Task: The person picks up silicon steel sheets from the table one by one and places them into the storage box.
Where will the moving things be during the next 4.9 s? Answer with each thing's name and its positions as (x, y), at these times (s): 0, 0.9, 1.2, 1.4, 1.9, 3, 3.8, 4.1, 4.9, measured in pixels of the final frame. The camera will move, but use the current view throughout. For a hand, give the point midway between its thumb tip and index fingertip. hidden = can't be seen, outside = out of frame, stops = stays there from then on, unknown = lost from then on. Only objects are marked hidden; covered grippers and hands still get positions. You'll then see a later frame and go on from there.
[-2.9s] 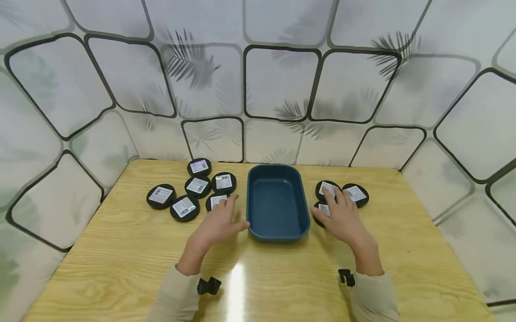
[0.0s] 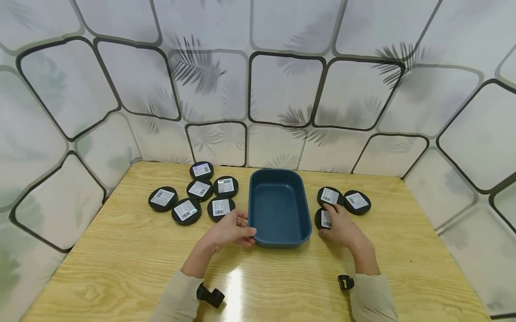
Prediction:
black round disc with white label: (327, 219) (327, 221) (326, 222) (326, 222) (326, 222) (331, 215) (318, 205) (302, 204) (283, 213)
right hand: (321, 218) (324, 221) (323, 223) (323, 222) (323, 223) (331, 214) (316, 205) (301, 203) (282, 211)

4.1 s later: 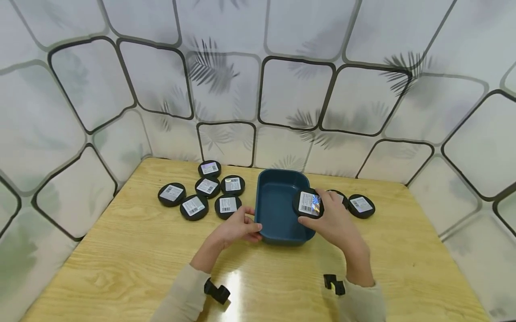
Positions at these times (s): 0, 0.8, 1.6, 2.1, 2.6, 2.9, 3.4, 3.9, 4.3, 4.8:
black round disc with white label: (309, 203) (289, 212) (275, 218) (273, 221) (273, 223) stops
right hand: (307, 203) (288, 211) (274, 218) (271, 222) (271, 224) (271, 224) (271, 223) (272, 222) (273, 220) (275, 217)

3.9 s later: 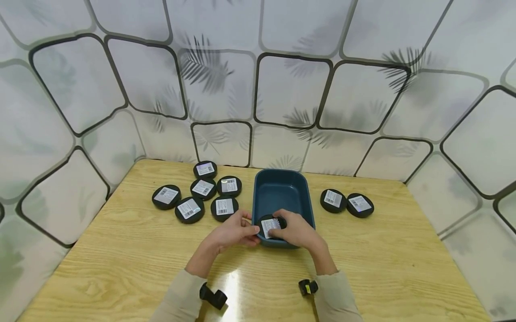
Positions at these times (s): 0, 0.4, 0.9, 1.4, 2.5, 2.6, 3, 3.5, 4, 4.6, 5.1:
right hand: (270, 223) (271, 221) (273, 218) (273, 219) (324, 200) (325, 201) stops

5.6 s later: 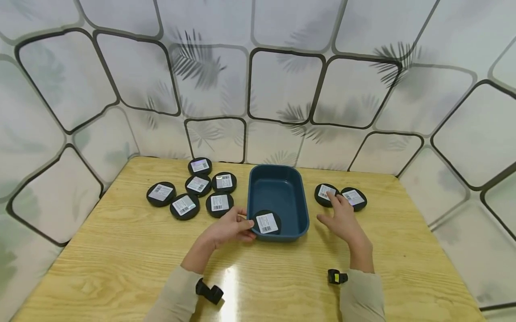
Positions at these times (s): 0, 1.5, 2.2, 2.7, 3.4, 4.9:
black round disc with white label: (327, 194) (327, 194) (327, 194) (327, 194) (328, 199) (324, 205)

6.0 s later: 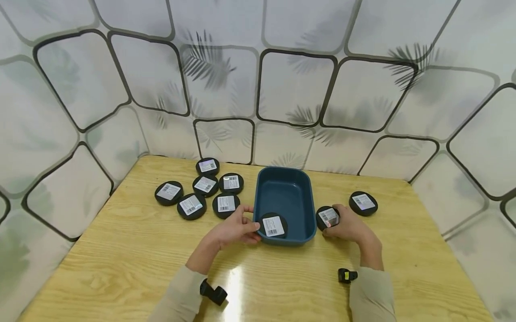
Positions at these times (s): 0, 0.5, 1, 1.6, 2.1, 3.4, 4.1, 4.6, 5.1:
black round disc with white label: (328, 217) (333, 210) (330, 202) (314, 201) (292, 210) (278, 219) (274, 220) stops
right hand: (327, 220) (331, 210) (330, 201) (313, 202) (290, 209) (276, 219) (276, 218) (277, 216) (280, 211)

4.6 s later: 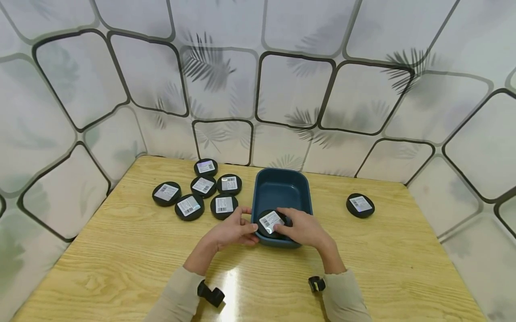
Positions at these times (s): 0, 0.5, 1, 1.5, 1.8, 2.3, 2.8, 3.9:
right hand: (275, 217) (279, 212) (299, 198) (327, 191) (352, 192) (359, 198) (359, 203) (355, 206)

